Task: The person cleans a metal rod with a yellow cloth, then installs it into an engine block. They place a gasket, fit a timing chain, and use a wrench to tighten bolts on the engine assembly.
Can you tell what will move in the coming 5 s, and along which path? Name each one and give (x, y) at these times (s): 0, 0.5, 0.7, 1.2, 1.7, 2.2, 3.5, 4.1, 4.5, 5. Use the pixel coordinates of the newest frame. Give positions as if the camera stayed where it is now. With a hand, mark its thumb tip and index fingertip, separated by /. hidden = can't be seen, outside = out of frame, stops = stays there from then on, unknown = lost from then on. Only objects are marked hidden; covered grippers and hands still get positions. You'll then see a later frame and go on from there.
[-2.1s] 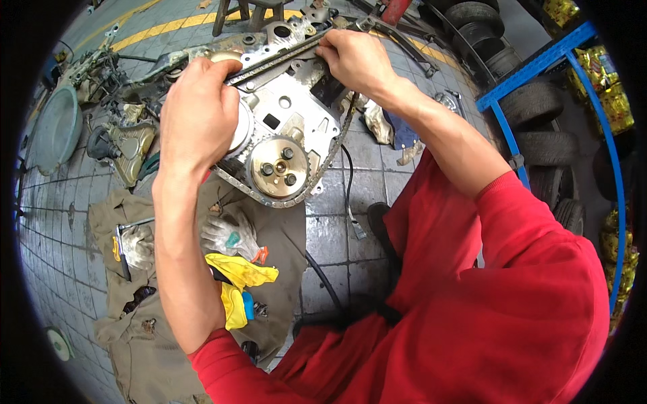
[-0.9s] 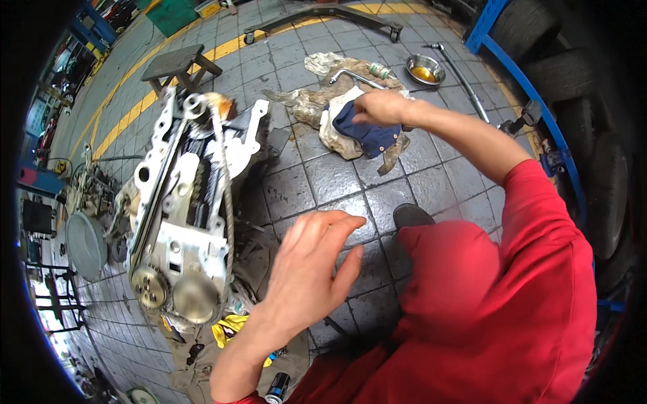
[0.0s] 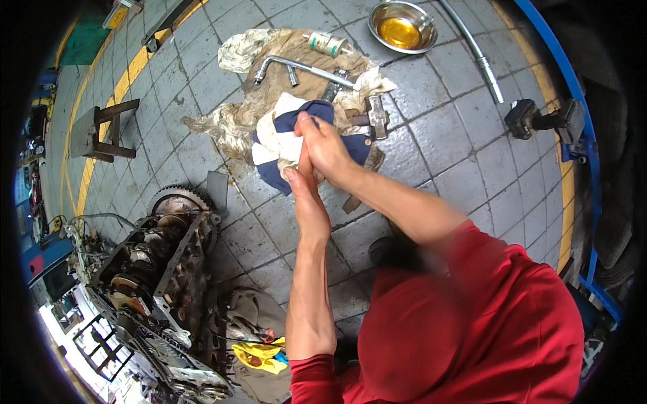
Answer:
navy and white cloth: (298, 139) (306, 141) (307, 129) (312, 122) (299, 115) (302, 118) (295, 137) (306, 117) (308, 143) (302, 141)
chrome L-shaped wrench handle: (306, 69) (306, 69) (306, 69) (306, 69) (306, 69) (306, 69) (306, 69) (306, 69) (306, 69) (288, 55)
small chrome socket: (259, 77) (259, 77) (259, 77) (259, 77) (259, 77) (259, 77) (259, 77) (259, 77) (259, 77) (196, 137)
left hand: (278, 166)/(307, 137) (219, 143)/(235, 120) (253, 140)/(264, 124) (259, 123)/(270, 119) (246, 132)/(254, 107) (269, 131)/(272, 118) (233, 191)/(265, 139) (265, 120)/(265, 110) (263, 113)/(271, 112) (355, 176)/(325, 143)
right hand: (303, 113)/(294, 133) (280, 164)/(258, 145) (271, 127)/(253, 118) (294, 135)/(274, 138) (269, 140)/(290, 153) (281, 133)/(296, 141) (282, 82)/(282, 108) (282, 122)/(268, 131) (305, 100)/(316, 105) (307, 64)/(307, 61)

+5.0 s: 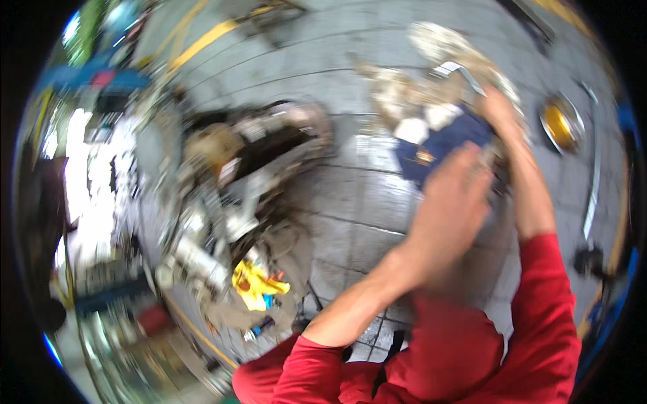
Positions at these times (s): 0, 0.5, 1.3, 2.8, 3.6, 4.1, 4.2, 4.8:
chrome L-shaped wrench handle: (467, 77) (273, 65) hidden (121, 281) (124, 292) (131, 291) (134, 294) (121, 300)
small chrome socket: (379, 84) (235, 126) hidden hidden (157, 288) (158, 287) (157, 289) (153, 300)
left hand: (480, 208)/(483, 171) (203, 263)/(126, 245) (118, 293)/(118, 290) (156, 254)/(150, 241) (159, 258)/(152, 247) (160, 254)/(154, 245) (160, 255)/(155, 245) (134, 275)/(131, 259)
right hand: (477, 95)/(477, 92) (345, 108)/(351, 82) unknown

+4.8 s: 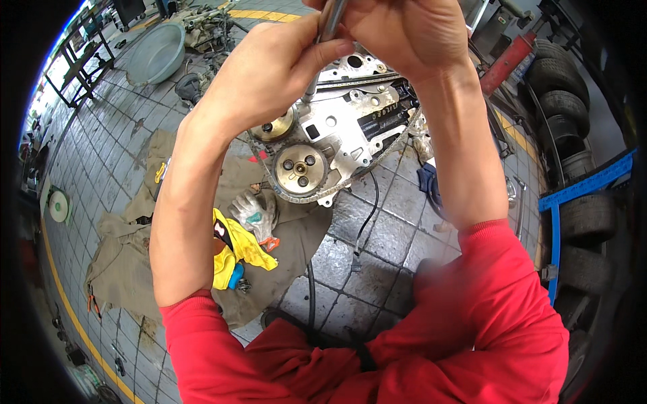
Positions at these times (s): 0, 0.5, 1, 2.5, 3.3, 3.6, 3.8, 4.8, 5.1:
chrome L-shaped wrench handle: (330, 22) (317, 16) (377, 1) (441, 21) (438, 22) (437, 27) (426, 24) (421, 48) (484, 49)
small chrome socket: (307, 96) (302, 97) hidden hidden hidden hidden (400, 85) hidden hidden
left hand: (338, 47)/(332, 38) (338, 38)/(329, 41) (379, 34)/(365, 36) (442, 39)/(430, 28) (445, 36)/(442, 22) (427, 46)/(415, 49) (415, 44)/(406, 47) (411, 59)/(401, 52) (456, 76)/(417, 86)

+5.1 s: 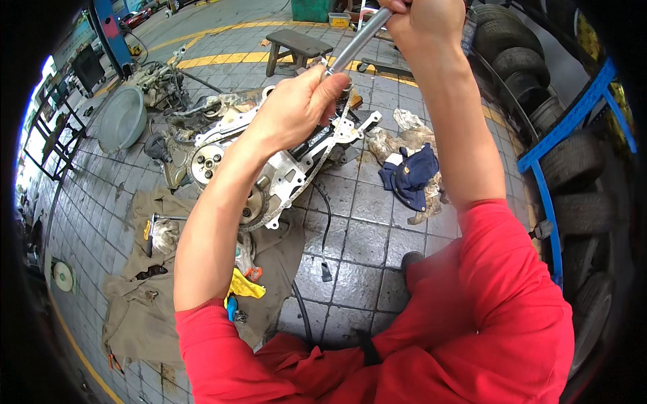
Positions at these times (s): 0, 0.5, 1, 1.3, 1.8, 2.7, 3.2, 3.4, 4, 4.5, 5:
chrome L-shaped wrench handle: (359, 42) (355, 46) (321, 23) (304, 53) (318, 81) (340, 93) (339, 112) (333, 121) (343, 98) (348, 91) (351, 98)
left hand: (345, 78)/(322, 100) (349, 84)/(309, 113) (263, 88)/(249, 77) (272, 92)/(256, 87) (292, 100)/(285, 90) (306, 102)/(307, 90) (302, 105)/(308, 91) (299, 107)/(305, 94) (297, 104)/(299, 90) stops
right hand: outside outside (322, 25)/(329, 59) (295, 65)/(316, 70) (313, 87)/(331, 91) (315, 104)/(330, 93) (354, 124)/(362, 145) (345, 129)/(352, 154) (367, 113)/(365, 103) (379, 101)/(392, 99) (380, 109)/(395, 116)

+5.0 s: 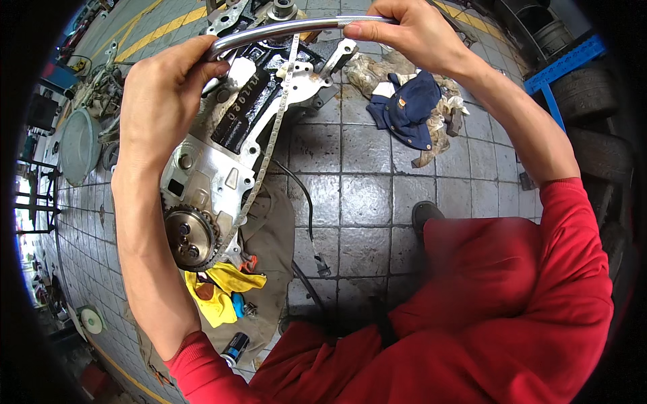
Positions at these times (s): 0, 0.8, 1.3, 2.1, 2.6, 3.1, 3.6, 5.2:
chrome L-shaped wrench handle: (295, 27) (292, 40) (245, 11) (236, 13) (233, 20) (259, 11) (256, 55) (192, 204)
left hand: (214, 65)/(212, 41) (212, 67)/(213, 46) (221, 67)/(200, 62) (223, 66)/(204, 54) (223, 65)/(208, 49) (229, 70)/(211, 62) (190, 136)/(179, 100) (150, 183)/(140, 170)
right hand: (351, 33)/(379, 40) (351, 51)/(377, 55) outside outside outside outside (320, 21)/(328, 7) (248, 204)/(285, 226)

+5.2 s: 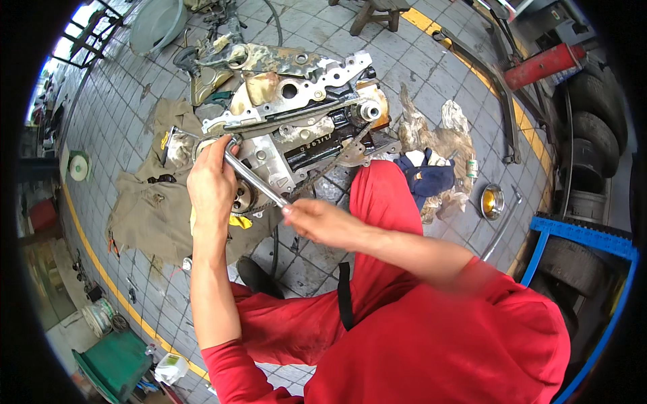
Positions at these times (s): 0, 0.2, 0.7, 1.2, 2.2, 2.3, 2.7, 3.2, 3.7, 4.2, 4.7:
chrome L-shaped wrench handle: (255, 182) (248, 186) (250, 191) (274, 149) (252, 170) (253, 170) (261, 168) (272, 132) (262, 104) (267, 119) (265, 128)
left hand: (232, 149)/(229, 136) (229, 150)/(225, 136) (229, 151)/(224, 139) (227, 148)/(223, 138) (217, 151)/(218, 136) (220, 149)/(219, 136) (226, 148)/(225, 136) (232, 147)/(224, 142) (237, 138)/(224, 145) stops
right hand: (287, 206)/(296, 222) (260, 213)/(261, 233) (260, 223)/(266, 229) (312, 159)/(324, 151) (288, 182)/(293, 197) (288, 184)/(292, 198) (291, 188)/(298, 195) (308, 132)/(327, 120) (290, 91)/(303, 71) (293, 112)/(306, 101) (300, 122)/(311, 106)

